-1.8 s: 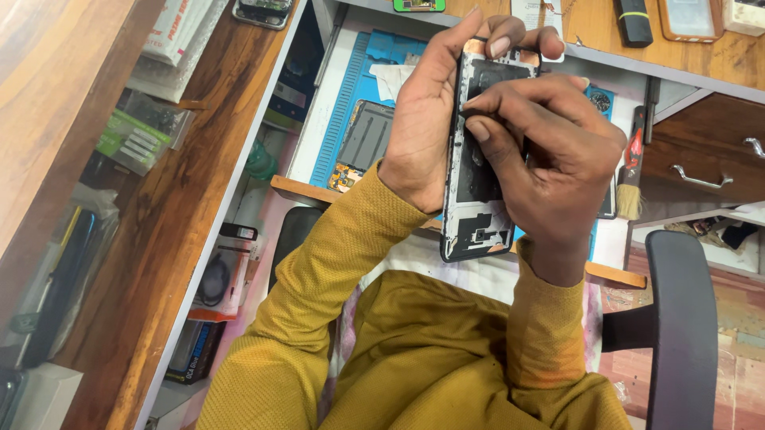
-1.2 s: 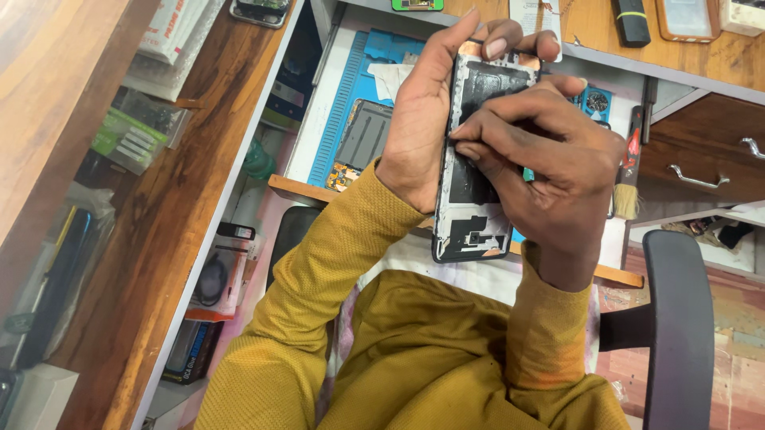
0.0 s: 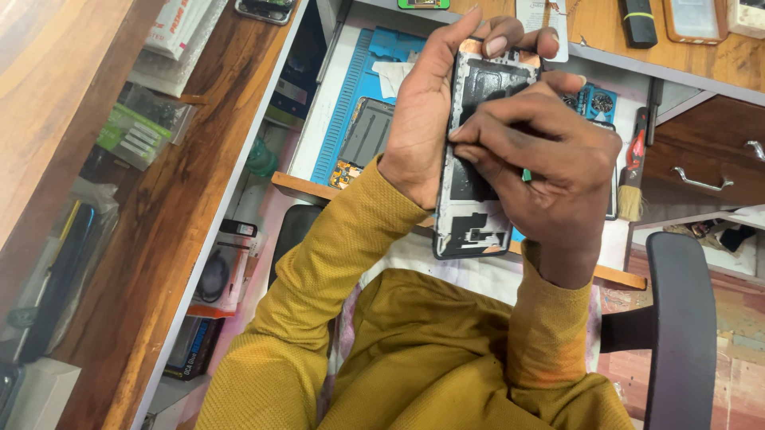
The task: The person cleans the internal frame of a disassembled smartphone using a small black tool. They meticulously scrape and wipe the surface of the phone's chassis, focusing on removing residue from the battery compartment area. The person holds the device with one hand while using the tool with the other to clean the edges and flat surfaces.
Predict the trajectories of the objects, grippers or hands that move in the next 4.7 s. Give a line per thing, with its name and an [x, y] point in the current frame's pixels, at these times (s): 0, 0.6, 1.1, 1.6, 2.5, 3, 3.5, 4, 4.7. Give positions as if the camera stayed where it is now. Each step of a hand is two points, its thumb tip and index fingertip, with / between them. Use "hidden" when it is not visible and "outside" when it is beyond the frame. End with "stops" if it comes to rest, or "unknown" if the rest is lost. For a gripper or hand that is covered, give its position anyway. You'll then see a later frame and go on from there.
small black scraping tool: [454, 145] [466, 118] [468, 123] [464, 122] [457, 119] [456, 129] [450, 135] [451, 158] [449, 136]
left hand: [466, 16]/[479, 76] [464, 26]/[479, 77] [466, 26]/[479, 82] [465, 29]/[479, 80] [455, 15]/[474, 74] [458, 23]/[472, 73] [453, 23]/[468, 73] [449, 20]/[463, 73] [449, 16]/[462, 71]
right hand: [458, 141]/[471, 126] [467, 123]/[478, 102] [473, 124]/[479, 106] [467, 125]/[475, 101] [460, 123]/[468, 99] [463, 133]/[471, 111] [454, 135]/[460, 116] [455, 154]/[460, 137] [455, 138]/[461, 118]

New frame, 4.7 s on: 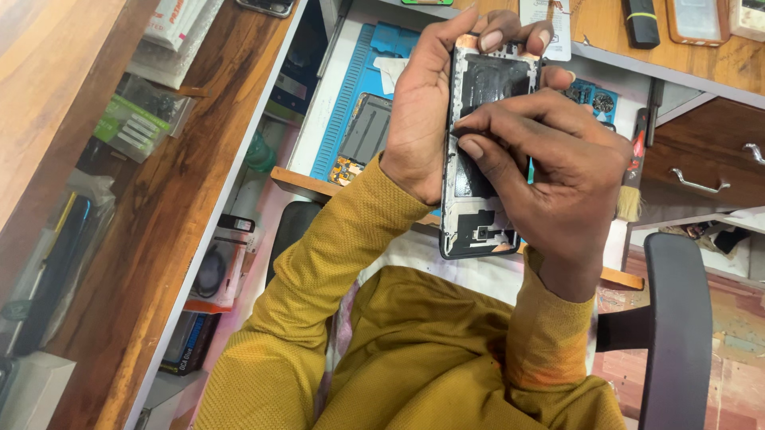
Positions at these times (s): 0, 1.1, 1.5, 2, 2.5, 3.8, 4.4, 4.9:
small black scraping tool: [459, 133] [454, 137] [458, 134] [458, 135] [458, 135] [459, 148] [455, 144] [455, 142]

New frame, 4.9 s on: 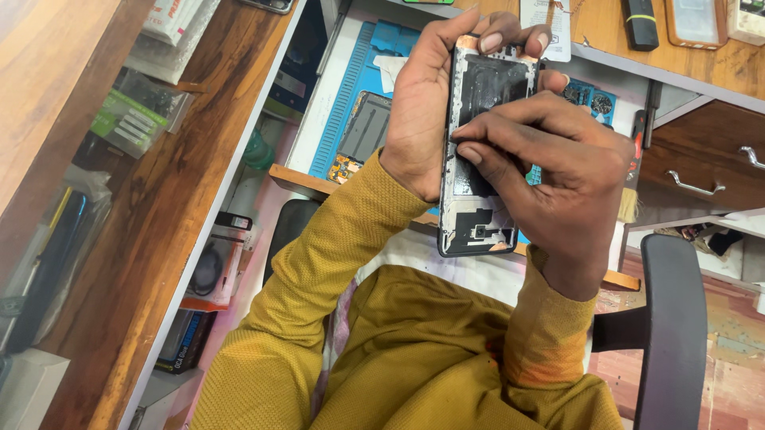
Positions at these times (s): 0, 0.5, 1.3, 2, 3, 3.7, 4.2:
disassembled smartphone frame: [486, 148] [477, 144] [474, 118] [517, 86] [518, 97] [519, 93] [513, 93]
small black scraping tool: [457, 141] [439, 159] [466, 137] [517, 99] [479, 123] [490, 105] [483, 102]
left hand: [464, 12]/[475, 69] [461, 5]/[464, 64] outside/[442, 44] outside [461, 1]/outside [463, 7]/outside [466, 5]/[559, 22]
right hand: [464, 142]/[473, 120] [449, 159]/[454, 137] [470, 139]/[484, 119] [517, 112]/[545, 76] [481, 129]/[494, 101] [498, 116]/[507, 93] [487, 107]/[495, 87]

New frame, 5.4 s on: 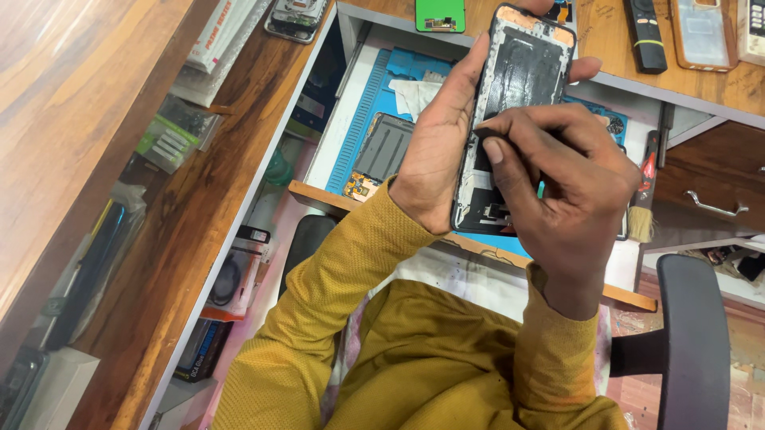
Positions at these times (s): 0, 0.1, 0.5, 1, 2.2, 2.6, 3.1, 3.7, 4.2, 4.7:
disassembled smartphone frame: [514, 119] [514, 119] [511, 118] [509, 119] [513, 126] [513, 126] [514, 126] [514, 126] [512, 124] [505, 133]
small black scraping tool: [484, 131] [485, 131] [482, 129] [478, 142] [488, 126] [477, 158] [483, 139] [491, 133] [484, 129] [468, 164]
left hand: [472, 39]/[562, 60] [471, 40]/[560, 56] [465, 43]/[537, 38] [469, 45]/[541, 50] [471, 52]/[539, 41] [472, 49]/[543, 61] [475, 54]/[536, 54] [476, 54]/[538, 50] [470, 53]/[550, 62] [468, 55]/[524, 52]
right hand: [491, 136]/[496, 116] [490, 136]/[495, 114] [484, 130]/[494, 112] [485, 146]/[488, 125] [495, 131]/[502, 112] [480, 161]/[489, 140] [485, 144]/[495, 127] [495, 136]/[503, 117] [491, 136]/[498, 119] [470, 164]/[478, 144]

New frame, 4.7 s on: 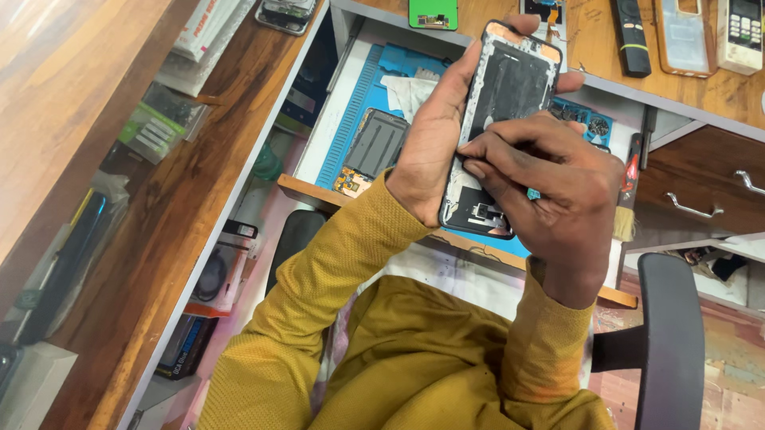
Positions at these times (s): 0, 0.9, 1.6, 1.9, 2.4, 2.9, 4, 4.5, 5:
small black scraping tool: [464, 158] [458, 156] [468, 146] [467, 149] [464, 146] [461, 169] [454, 168] [461, 145] [467, 142]
left hand: [465, 46]/[521, 43] [454, 47]/[512, 39] [459, 44]/[511, 39] [457, 47]/[516, 34] [454, 46]/[513, 38] [465, 38]/[528, 36] [459, 43]/[510, 39] stops
right hand: [465, 158]/[474, 137] [460, 159]/[467, 142] [476, 153]/[483, 130] [471, 154]/[482, 137] [471, 148]/[480, 128] [463, 172]/[472, 153] [455, 166]/[463, 147] [467, 150]/[473, 129] [470, 147]/[479, 125]

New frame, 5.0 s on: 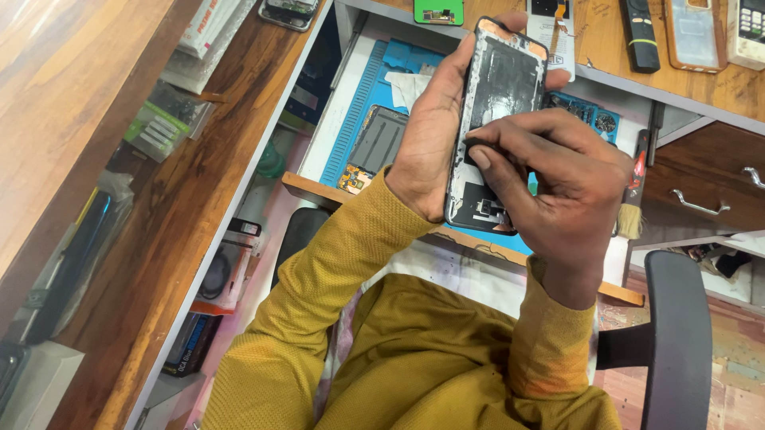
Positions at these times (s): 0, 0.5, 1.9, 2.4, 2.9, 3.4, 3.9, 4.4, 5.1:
small black scraping tool: [472, 142] [473, 152] [462, 169] [484, 148] [471, 151] [466, 154] [464, 152] [461, 180] [463, 153]
left hand: [460, 43]/[517, 34] [464, 43]/[518, 35] [455, 47]/[512, 39] [454, 40]/[510, 39] [452, 30]/[517, 19] [452, 26]/[519, 17] [449, 27]/[514, 21] [457, 34]/[518, 33] [448, 32]/[510, 25]
right hand: [475, 147]/[485, 125] [479, 156]/[486, 139] [463, 175]/[473, 153] [486, 159]/[495, 134] [477, 161]/[491, 130] [470, 167]/[484, 136] [469, 165]/[480, 133] [467, 185]/[469, 161] [468, 163]/[476, 138]

